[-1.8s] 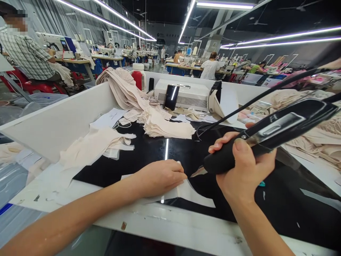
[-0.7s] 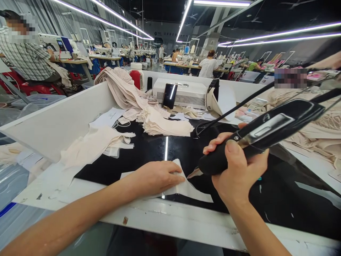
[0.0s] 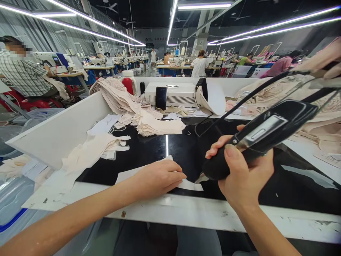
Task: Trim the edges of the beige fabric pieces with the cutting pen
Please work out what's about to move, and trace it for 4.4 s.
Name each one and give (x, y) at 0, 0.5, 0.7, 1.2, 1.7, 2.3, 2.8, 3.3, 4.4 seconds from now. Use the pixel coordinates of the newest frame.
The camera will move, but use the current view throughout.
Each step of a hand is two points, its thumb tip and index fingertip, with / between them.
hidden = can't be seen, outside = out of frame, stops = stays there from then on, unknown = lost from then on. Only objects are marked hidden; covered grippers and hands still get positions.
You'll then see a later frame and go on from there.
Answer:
black cutting pen: (258, 139) (268, 146) (264, 143) (237, 137) (227, 135) (231, 129) (252, 115) stops
beige fabric piece: (157, 174) (150, 172) (150, 171) (150, 171) (150, 171) (150, 169) (160, 173) (166, 126) (160, 126)
left hand: (181, 180)/(183, 180) (177, 185)/(180, 187) (176, 185)/(180, 187) (178, 187)/(184, 186) (179, 188)/(185, 186) (177, 181)/(183, 179) (175, 159)/(173, 161) (159, 108)/(162, 105) (114, 138)/(111, 134)
right hand: (220, 141)/(234, 136) (218, 147)/(230, 147) (218, 143)/(228, 144) (204, 138)/(215, 141) (201, 134)/(211, 136) (201, 131)/(215, 132) (212, 161)/(212, 157) (175, 133)/(171, 133) (165, 138)/(163, 138)

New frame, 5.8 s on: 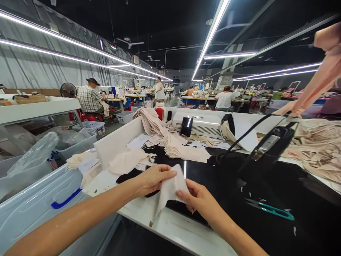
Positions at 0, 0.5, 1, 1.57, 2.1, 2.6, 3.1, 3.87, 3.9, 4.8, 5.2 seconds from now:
black cutting pen: (268, 151) (268, 151) (268, 151) (268, 151) (268, 151) (268, 151) (268, 151) (268, 173) (268, 174) (257, 174) (256, 174)
beige fabric piece: (170, 188) (168, 191) (181, 188) (177, 185) (170, 191) (174, 188) (171, 185) (176, 188) stops
left hand: (184, 172)/(173, 175) (180, 173)/(173, 178) (191, 210)/(183, 196) (189, 216)/(188, 204) (157, 179)/(154, 183) (159, 176)/(161, 177) (181, 189)/(187, 191) (208, 227)/(200, 221) (208, 225)/(200, 221) (209, 214)/(204, 215) (205, 210)/(206, 214)

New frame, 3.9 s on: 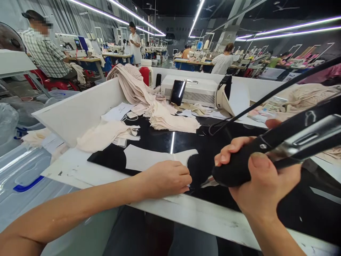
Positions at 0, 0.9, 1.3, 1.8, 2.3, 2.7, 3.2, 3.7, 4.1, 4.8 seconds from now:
black cutting pen: (282, 147) (265, 148) (264, 148) (258, 149) (256, 149) (257, 147) (257, 145) stops
left hand: (188, 189)/(181, 186) (190, 181)/(186, 182) (187, 177)/(187, 181) (184, 184)/(187, 184) (184, 186)/(185, 184) stops
right hand: (240, 147)/(256, 131) (223, 151)/(251, 127) (224, 151)/(250, 128) (224, 152)/(252, 130) (225, 151)/(252, 129) (224, 148)/(248, 131) (224, 145)/(244, 135) (221, 144)/(243, 139) stops

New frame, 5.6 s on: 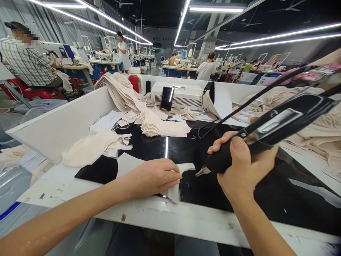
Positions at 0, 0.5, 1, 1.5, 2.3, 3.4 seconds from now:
black cutting pen: (266, 134) (244, 125) (242, 125) (246, 124) (246, 128) (233, 125)
left hand: (180, 185)/(181, 185) (188, 173)/(190, 169) (186, 174)/(186, 169) (186, 174)/(186, 169) (185, 173)/(186, 169) (179, 174)/(182, 171)
right hand: (227, 135)/(248, 135) (218, 124)/(232, 126) (215, 124)/(230, 128) (219, 123)/(233, 128) (219, 127)/(233, 131) (207, 127)/(221, 128)

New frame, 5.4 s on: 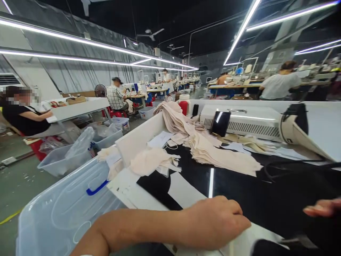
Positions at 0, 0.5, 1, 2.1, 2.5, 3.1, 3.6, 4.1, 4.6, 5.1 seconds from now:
beige fabric piece: (205, 203) (206, 196) (203, 196) (207, 201) stops
left hand: (235, 225)/(237, 229) (229, 220)/(234, 227) (221, 213)/(228, 227) outside/(256, 242) outside/(261, 246) outside/(265, 250) outside/(255, 240) outside/(250, 241) outside/(251, 241) outside/(250, 238)

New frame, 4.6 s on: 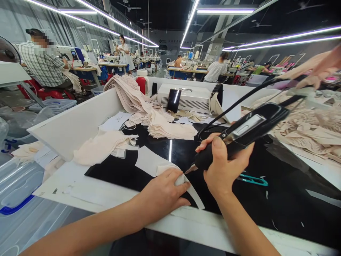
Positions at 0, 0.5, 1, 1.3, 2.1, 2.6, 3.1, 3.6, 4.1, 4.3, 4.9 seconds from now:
black cutting pen: (241, 134) (239, 135) (263, 141) (276, 151) (271, 153) (272, 152) (269, 150) (251, 142) (241, 137) (245, 140) (263, 150)
beige fabric piece: (161, 168) (162, 167) (168, 171) (169, 178) (166, 179) (166, 177) (165, 176) (165, 176) (165, 177) (166, 180) (171, 206)
left hand: (190, 206)/(188, 185) (187, 198)/(188, 183) (167, 178)/(167, 181) (172, 186)/(168, 189) (187, 192)/(186, 196) (186, 191)/(188, 191) (182, 192)/(187, 191) (182, 193)/(188, 189) (182, 193)/(190, 190) (187, 205)/(193, 195) (182, 196)/(182, 192)
right hand: (210, 134)/(225, 138) (210, 134)/(225, 139) (228, 140)/(242, 144) (233, 150)/(247, 150) (229, 152)/(242, 154) (229, 152)/(242, 152) (227, 149)/(243, 146) (217, 142)/(232, 143) (211, 137)/(224, 138) (213, 141)/(227, 142) (221, 150)/(238, 147)

